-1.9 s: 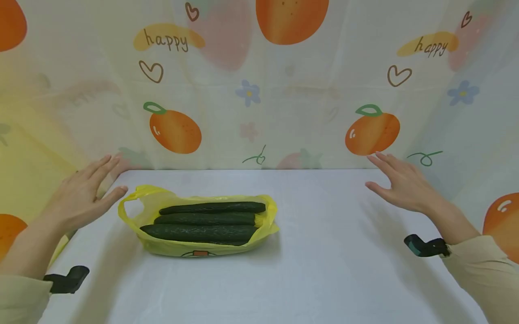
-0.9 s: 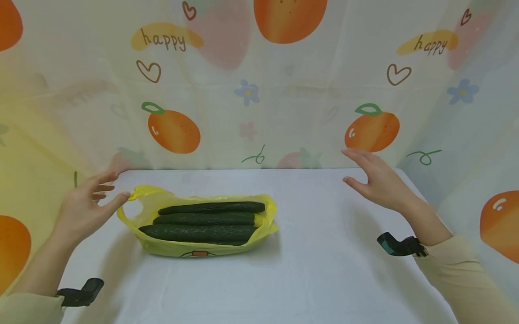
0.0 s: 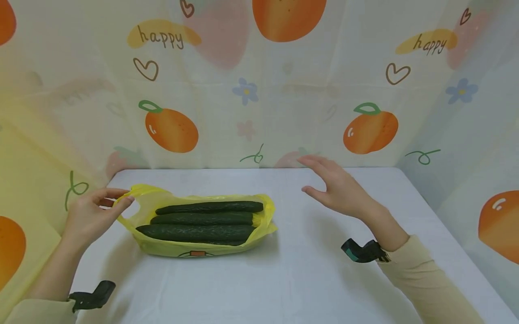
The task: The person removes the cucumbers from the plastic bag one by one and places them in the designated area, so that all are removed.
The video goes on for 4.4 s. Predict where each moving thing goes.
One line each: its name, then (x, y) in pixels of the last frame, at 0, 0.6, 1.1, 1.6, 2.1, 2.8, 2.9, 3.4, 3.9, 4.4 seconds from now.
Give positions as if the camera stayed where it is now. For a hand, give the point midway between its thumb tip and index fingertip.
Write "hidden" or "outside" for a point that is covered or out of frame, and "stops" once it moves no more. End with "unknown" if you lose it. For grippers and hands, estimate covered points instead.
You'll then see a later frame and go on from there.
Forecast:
right hand: (297, 175) (265, 180) (234, 190) (208, 201) (204, 215) (209, 228) (210, 230) (208, 233) stops

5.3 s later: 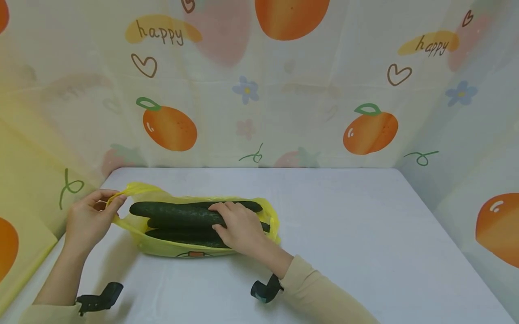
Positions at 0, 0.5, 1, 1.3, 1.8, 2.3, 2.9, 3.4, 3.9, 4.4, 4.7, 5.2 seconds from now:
long dark green cucumber: (197, 215) (192, 207) (185, 196) (197, 190) (223, 179) (253, 172) (287, 174) (309, 177) (318, 178) (325, 184) (329, 186) (329, 187)
right hand: (208, 217) (203, 209) (199, 200) (209, 193) (233, 182) (259, 174) (290, 174) (311, 177) (319, 178) (325, 184) (329, 185) (330, 186)

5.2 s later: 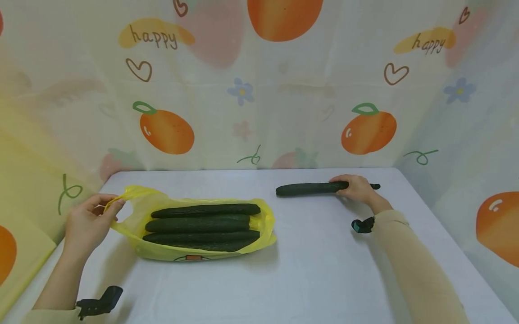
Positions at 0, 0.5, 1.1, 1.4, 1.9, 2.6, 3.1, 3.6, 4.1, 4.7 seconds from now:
right hand: (329, 187) (329, 188) (333, 189) (333, 188) (329, 185) (321, 173) (304, 169) (282, 169) (247, 182) (204, 190)

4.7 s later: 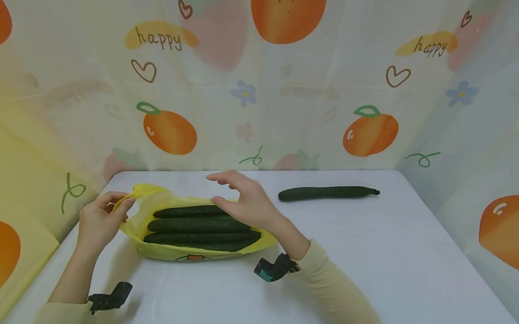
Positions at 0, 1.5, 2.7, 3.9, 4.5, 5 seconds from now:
shorter dark green cucumber: (200, 224) (199, 225) (199, 225) (193, 210) (213, 192) (232, 187)
right hand: (207, 190) (199, 221) (201, 224) (201, 208) (222, 193) (243, 188)

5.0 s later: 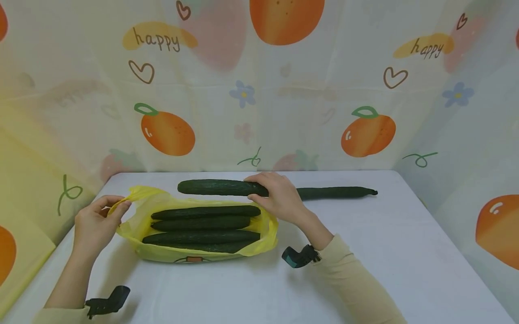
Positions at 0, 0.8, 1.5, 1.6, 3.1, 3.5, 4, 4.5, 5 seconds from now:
shorter dark green cucumber: (231, 188) (275, 185) (302, 189) (306, 190) (322, 203) stops
right hand: (242, 189) (282, 187) (308, 191) (311, 192) (326, 202) stops

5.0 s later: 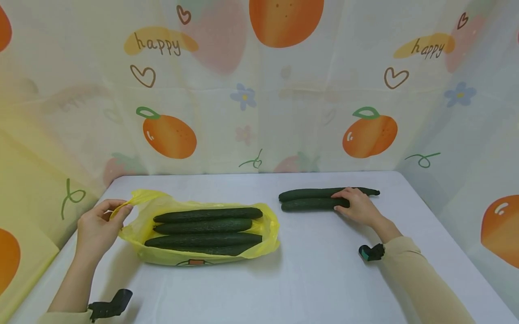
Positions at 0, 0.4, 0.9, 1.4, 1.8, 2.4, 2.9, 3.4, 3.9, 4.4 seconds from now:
right hand: (328, 202) (331, 201) (327, 197) (314, 197) (306, 193) (287, 192) (269, 192) (239, 203) (216, 214) (202, 228)

